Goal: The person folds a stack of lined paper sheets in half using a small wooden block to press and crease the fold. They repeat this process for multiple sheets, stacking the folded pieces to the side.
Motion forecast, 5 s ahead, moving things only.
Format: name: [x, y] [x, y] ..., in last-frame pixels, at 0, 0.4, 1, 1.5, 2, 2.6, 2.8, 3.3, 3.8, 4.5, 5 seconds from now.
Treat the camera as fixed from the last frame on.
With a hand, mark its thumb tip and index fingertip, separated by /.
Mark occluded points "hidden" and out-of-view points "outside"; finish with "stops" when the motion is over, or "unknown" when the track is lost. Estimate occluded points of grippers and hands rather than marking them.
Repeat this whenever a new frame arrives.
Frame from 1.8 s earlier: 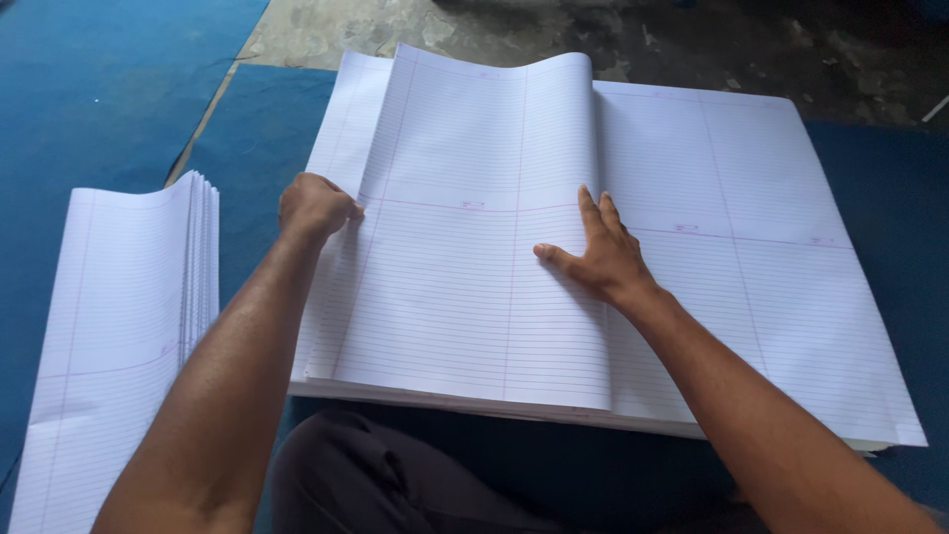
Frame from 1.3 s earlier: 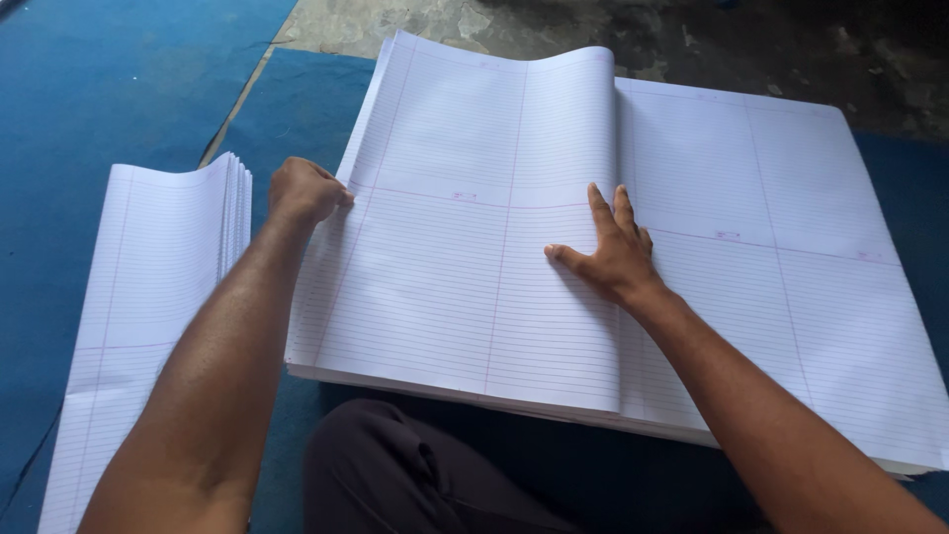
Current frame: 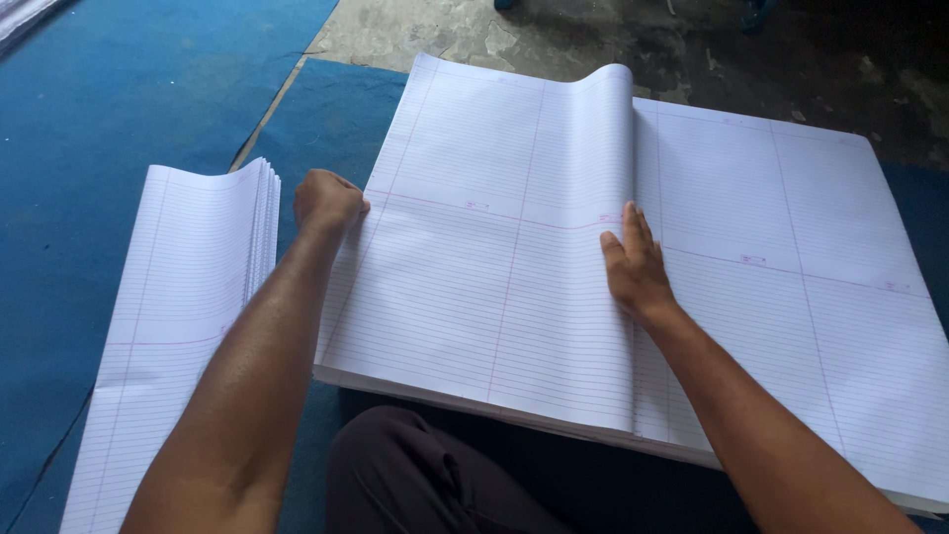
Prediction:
bunch of lined paper sheets: [492, 234] [493, 235] [504, 233] [509, 231] [512, 224] [521, 221] [520, 221] [513, 220] stops
small dark wooden block: hidden hidden hidden hidden hidden hidden hidden outside [707, 277] [658, 332] [654, 228]
left hand: [367, 201]/[363, 199] [361, 200]/[363, 199] [451, 238]/[398, 210] [490, 243]/[495, 206] [525, 268]/[541, 197] [532, 266]/[552, 200] [534, 267]/[553, 202] [528, 264]/[547, 203] [522, 265]/[543, 205] stops
right hand: [605, 233]/[634, 203] [597, 245]/[632, 206] [602, 239]/[627, 209] [790, 275]/[806, 257] outside outside outside outside [720, 305]/[695, 271] [664, 342]/[638, 341] [660, 249]/[643, 238]

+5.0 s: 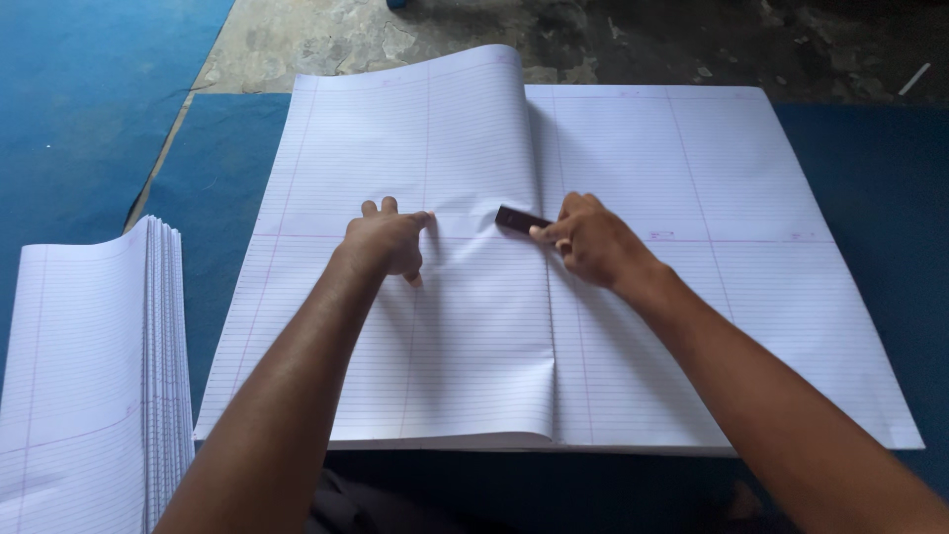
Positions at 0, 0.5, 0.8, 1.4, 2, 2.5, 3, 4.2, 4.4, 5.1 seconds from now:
small dark wooden block: [543, 230] [540, 144] [535, 116] [531, 90] [528, 140] [537, 237] [545, 382] [657, 289] [722, 262] [753, 283]
left hand: [413, 286]/[430, 218] [410, 277]/[425, 210] [407, 269]/[424, 207] [401, 256]/[418, 200] [399, 260]/[419, 207] [404, 280]/[423, 214] [411, 290]/[430, 220] [410, 291]/[420, 225] [412, 291]/[419, 225] [407, 292]/[409, 232]
right hand: [552, 250]/[534, 241] [547, 160]/[530, 151] [539, 132]/[527, 116] [533, 103]/[523, 86] [546, 153]/[529, 135] [563, 252]/[536, 233] [568, 385]/[544, 382] [682, 324]/[665, 292] [733, 292]/[732, 259] [613, 266]/[636, 252]

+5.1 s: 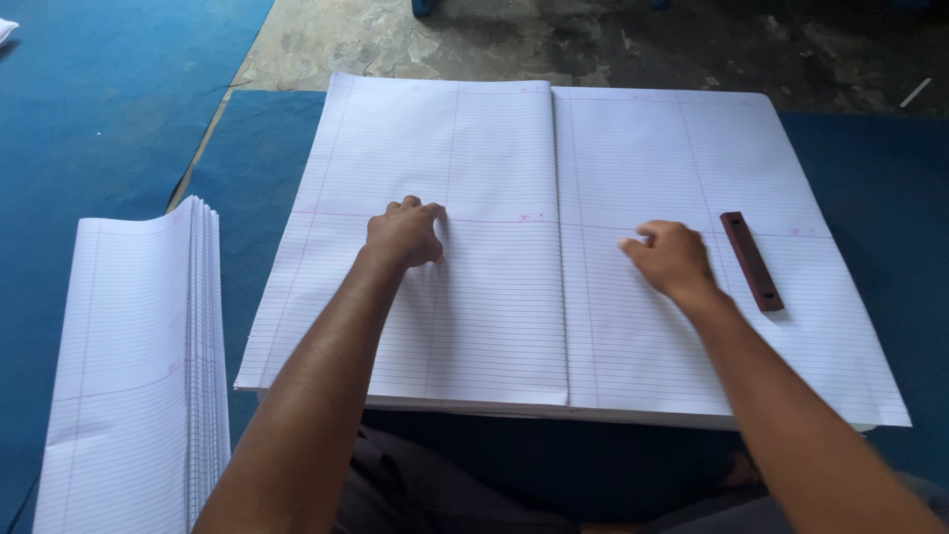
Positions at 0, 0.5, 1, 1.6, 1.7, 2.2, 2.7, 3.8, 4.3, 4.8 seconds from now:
bunch of lined paper sheets: [423, 231] [418, 234] [444, 233] [521, 234] [536, 236] [515, 238] [497, 237] [478, 234] stops
left hand: [436, 261]/[439, 209] [433, 262]/[429, 216] [382, 222]/[380, 200] [384, 232]/[381, 228] [393, 233]/[396, 229] [413, 236]/[416, 232] [408, 233]/[414, 231] [416, 228]/[410, 228] stops
right hand: [622, 244]/[643, 234] [533, 236]/[560, 232] [550, 215]/[552, 213] [639, 217]/[641, 216] [649, 219]/[653, 217] [560, 222]/[579, 205] [541, 244]/[559, 197] [475, 251]/[509, 198] [475, 250]/[516, 200] [467, 258]/[510, 203]

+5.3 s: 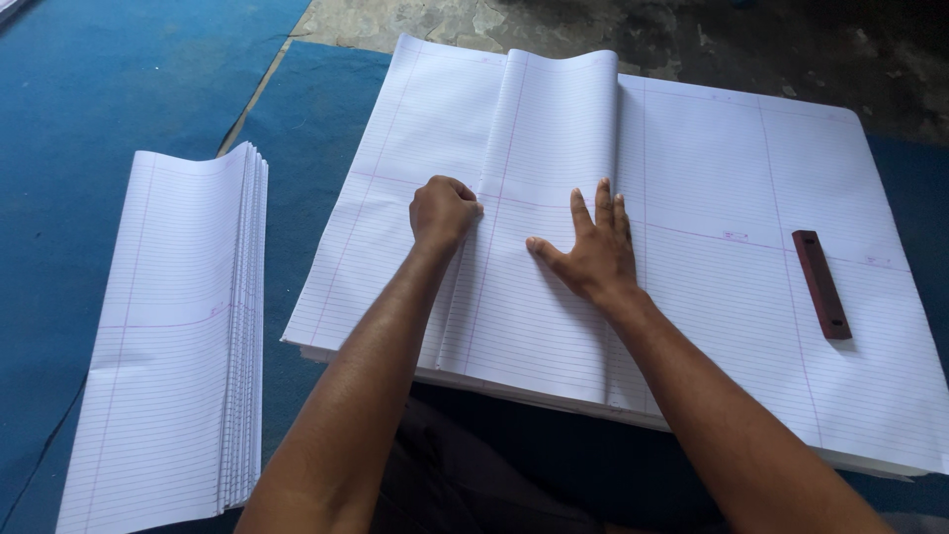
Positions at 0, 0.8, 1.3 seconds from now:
left hand: [479, 208]/[473, 205] [531, 243]/[505, 218] [518, 232]/[555, 192]
right hand: [528, 244]/[579, 192] [684, 227]/[703, 188] [789, 299]/[809, 278]

